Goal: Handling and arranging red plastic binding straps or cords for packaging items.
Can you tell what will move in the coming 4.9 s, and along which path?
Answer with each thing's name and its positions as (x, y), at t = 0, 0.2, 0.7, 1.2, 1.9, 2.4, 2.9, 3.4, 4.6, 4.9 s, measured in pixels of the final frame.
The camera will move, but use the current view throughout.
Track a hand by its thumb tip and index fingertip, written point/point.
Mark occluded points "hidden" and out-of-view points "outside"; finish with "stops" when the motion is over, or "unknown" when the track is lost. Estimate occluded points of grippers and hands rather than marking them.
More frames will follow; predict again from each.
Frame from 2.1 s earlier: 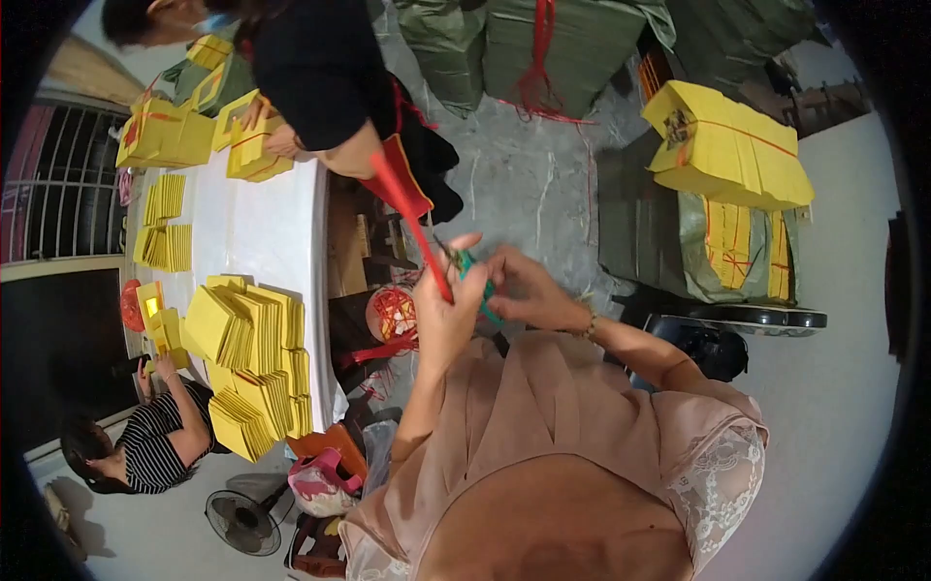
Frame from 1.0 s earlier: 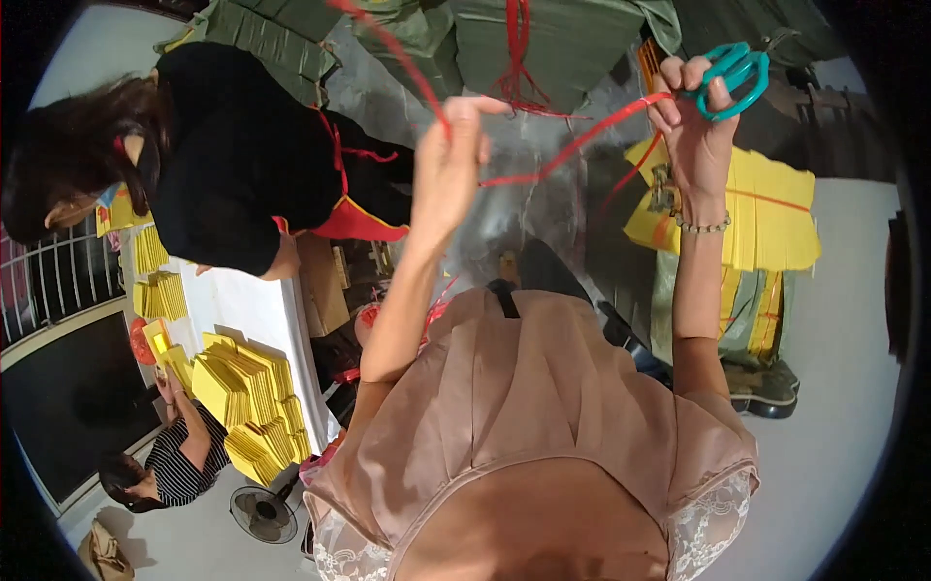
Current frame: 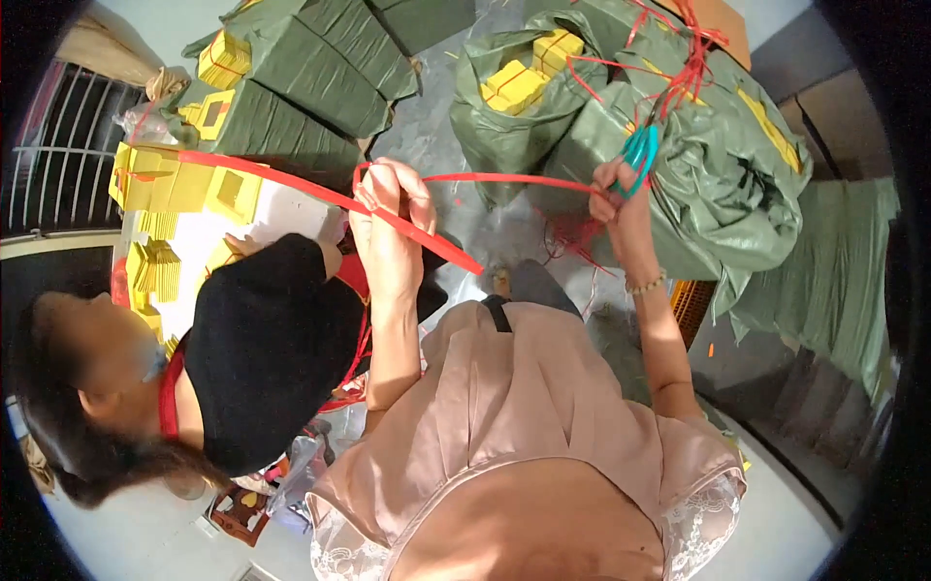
teal-handled scissors: (642, 148) (590, 59) outside outside outside outside outside outside outside outside
cut length of red plastic strap: (451, 179) (445, 126) (402, 63) (330, 47) outside outside outside outside outside outside
left hand: (373, 169)/(411, 191) (416, 116)/(439, 132) (425, 70)/(435, 77) (335, 36)/(351, 42) outside outside outside outside outside outside
right hand: (619, 163)/(607, 182) (576, 76)/(566, 99) (405, 7)/(406, 24) outside outside outside outside outside outside outside

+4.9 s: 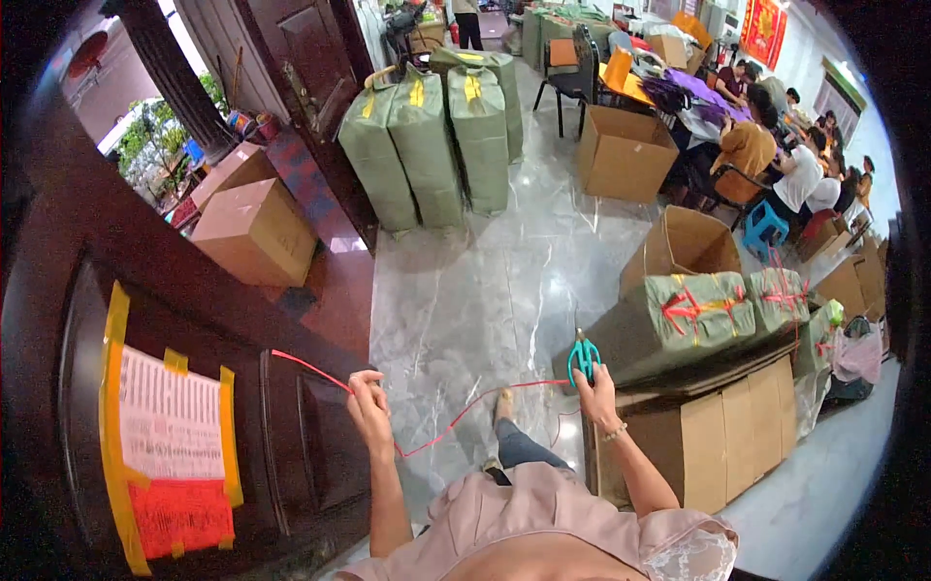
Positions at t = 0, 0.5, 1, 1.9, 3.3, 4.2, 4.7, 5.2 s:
teal-handled scissors: (582, 353) (552, 228) (559, 170) (579, 101) (533, 59) (473, 58) (477, 58) (482, 59)
cut length of red plastic strap: (448, 428) (455, 266) (464, 169) (513, 97) (499, 61) (466, 43) (436, 44) (475, 50)
left hand: (351, 378)/(378, 378) (392, 220)/(411, 229) (418, 121)/(432, 131) (499, 64)/(505, 69) (458, 37)/(460, 40) (443, 42)/(445, 44) stops
right hand: (577, 374)/(586, 376) (552, 249)/(562, 256) (558, 184)/(568, 193) (580, 110)/(585, 115) (536, 67)/(543, 70) (480, 68)/(484, 66) stops

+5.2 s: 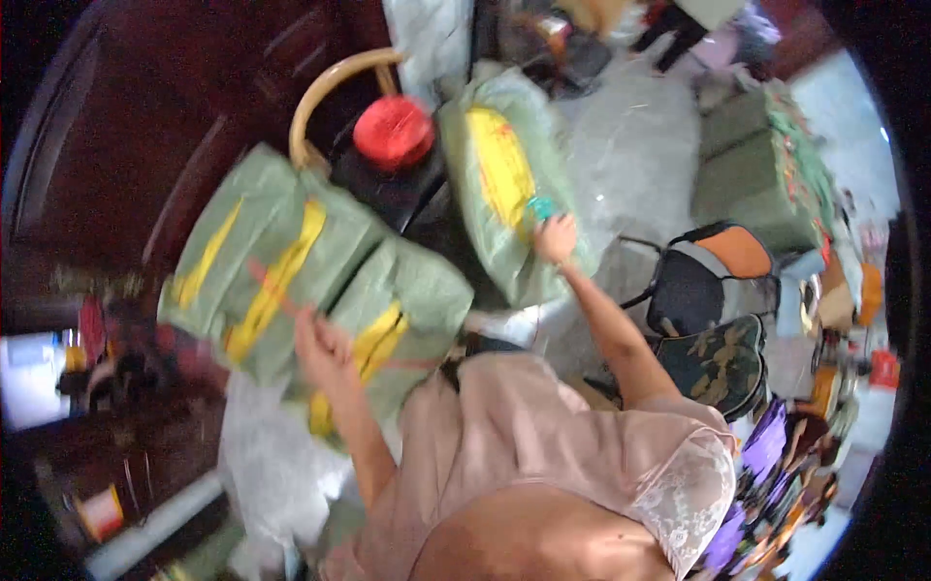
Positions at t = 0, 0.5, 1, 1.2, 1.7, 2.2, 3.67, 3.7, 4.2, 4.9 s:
teal-handled scissors: (541, 209) (527, 223) stops
cut length of red plastic strap: (381, 363) (361, 334) (371, 288) (375, 286) (391, 306) (387, 294) (457, 344) (460, 347) (477, 334) (476, 339)
red plastic strap running from spool: hidden hidden (348, 159) (348, 159) (348, 159) (357, 139) (428, 448) (438, 457) (523, 457) (497, 430)
left hand: (299, 322)/(312, 312) (301, 300)/(315, 289) (375, 294)/(380, 292) (387, 299)/(388, 297) (393, 315)/(394, 311) (392, 307)/(392, 302) (443, 353)/(461, 364) (445, 355)/(463, 366) (458, 356)/(473, 369) (470, 358)/(474, 369)
right hand: (534, 223)/(550, 223) (504, 172)/(509, 163) (417, 164)/(413, 158) (424, 172)/(423, 169) (420, 217)/(423, 214) (376, 165)/(379, 162) (495, 314)/(495, 318) (500, 314)/(498, 319) (490, 346)/(469, 330) (493, 324)/(471, 334)

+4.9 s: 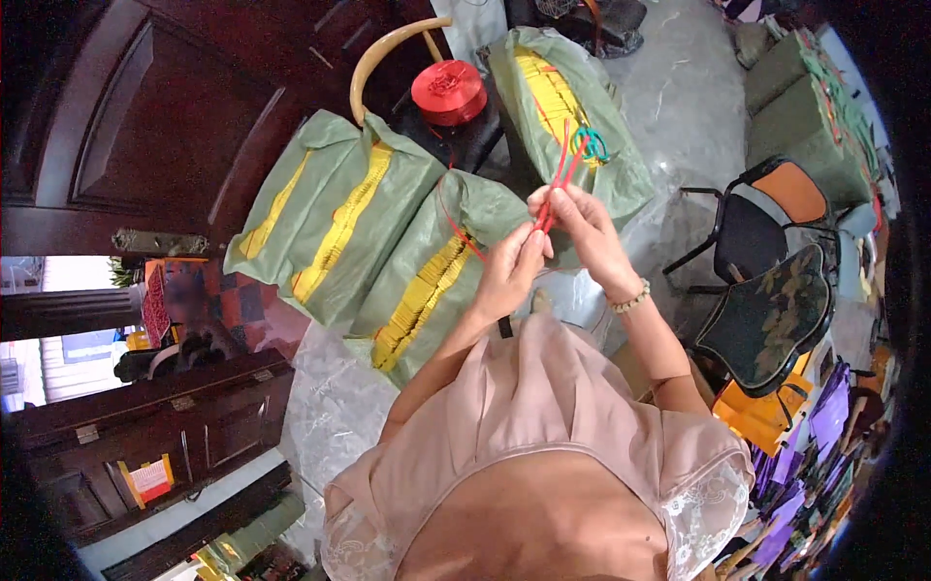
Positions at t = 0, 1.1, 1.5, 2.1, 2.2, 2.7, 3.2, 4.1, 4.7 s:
cut length of red plastic strap: (544, 215) (564, 140) (520, 115) (595, 71) (577, 114) (564, 130) (566, 196) (573, 184) (541, 84)
red plastic strap running from spool: (564, 177) (591, 135) (507, 103) (555, 44) (549, 99) (542, 129) (553, 179) (558, 182) (522, 75)
left hand: (540, 238)/(545, 254) (437, 155)/(437, 166) (396, 78)/(395, 85) outside (495, 50)/(494, 46) (520, 138)/(506, 143) (472, 173)/(459, 183) (491, 185)/(481, 193) (501, 75)/(496, 75)
right hand: (560, 192)/(539, 208) (736, 115)/(717, 122) (673, 146)/(664, 152) (647, 160)/(644, 177) (649, 177)/(661, 183) (621, 132)/(613, 134) (689, 212)/(697, 218) (676, 180)/(674, 188) (558, 98)/(560, 83)

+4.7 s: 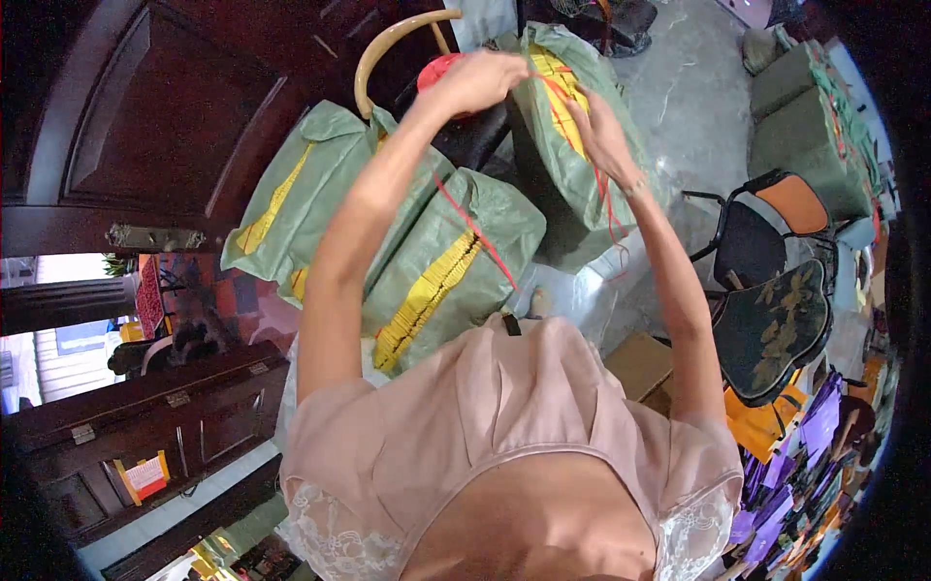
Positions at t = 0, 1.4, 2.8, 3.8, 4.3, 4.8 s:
cut length of red plastic strap: (560, 90) (567, 154) (524, 165) (622, 167) (580, 172) (613, 169)
red plastic strap running from spool: (560, 90) (567, 154) (520, 150) (622, 167) (580, 172) (613, 169)
left hand: (521, 78)/(515, 78) (555, 150)/(539, 168) (535, 79)/(534, 86) (490, 175)/(474, 193) (553, 167)/(536, 176) (517, 169)/(498, 180)
right hand: (577, 105)/(579, 88) (581, 159)/(578, 145) (529, 90)/(509, 88) (775, 162)/(774, 162) (615, 139)/(610, 137) (721, 159)/(718, 175)

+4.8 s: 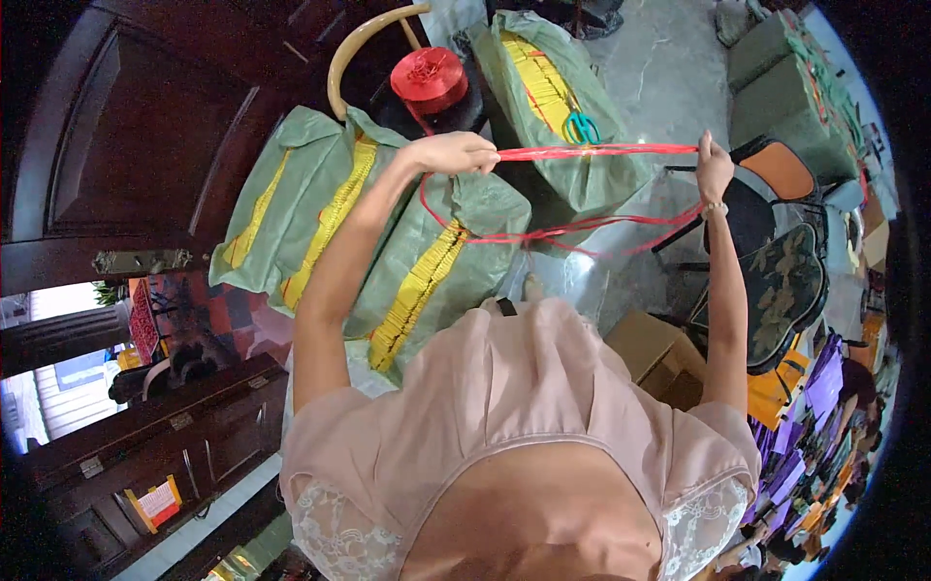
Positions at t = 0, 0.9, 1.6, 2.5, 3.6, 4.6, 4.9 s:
cut length of red plastic strap: (596, 150) (579, 103) (537, 137) (515, 148) (514, 188) (543, 180) (549, 164)
red plastic strap running from spool: (596, 150) (579, 103) (537, 137) (508, 145) (480, 116) (483, 91) (512, 82)
left hand: (499, 156)/(480, 169) (546, 103)/(532, 107) (522, 139)/(499, 150) (482, 145)/(467, 161) (470, 86)/(483, 91) (463, 87)/(487, 95) (485, 99)/(502, 106)
right hand: (704, 132)/(702, 148) (615, 93)/(608, 110) (563, 122)/(557, 124) (546, 137)/(545, 117) (496, 114)/(488, 118) (529, 87)/(513, 98) (540, 72)/(526, 84)

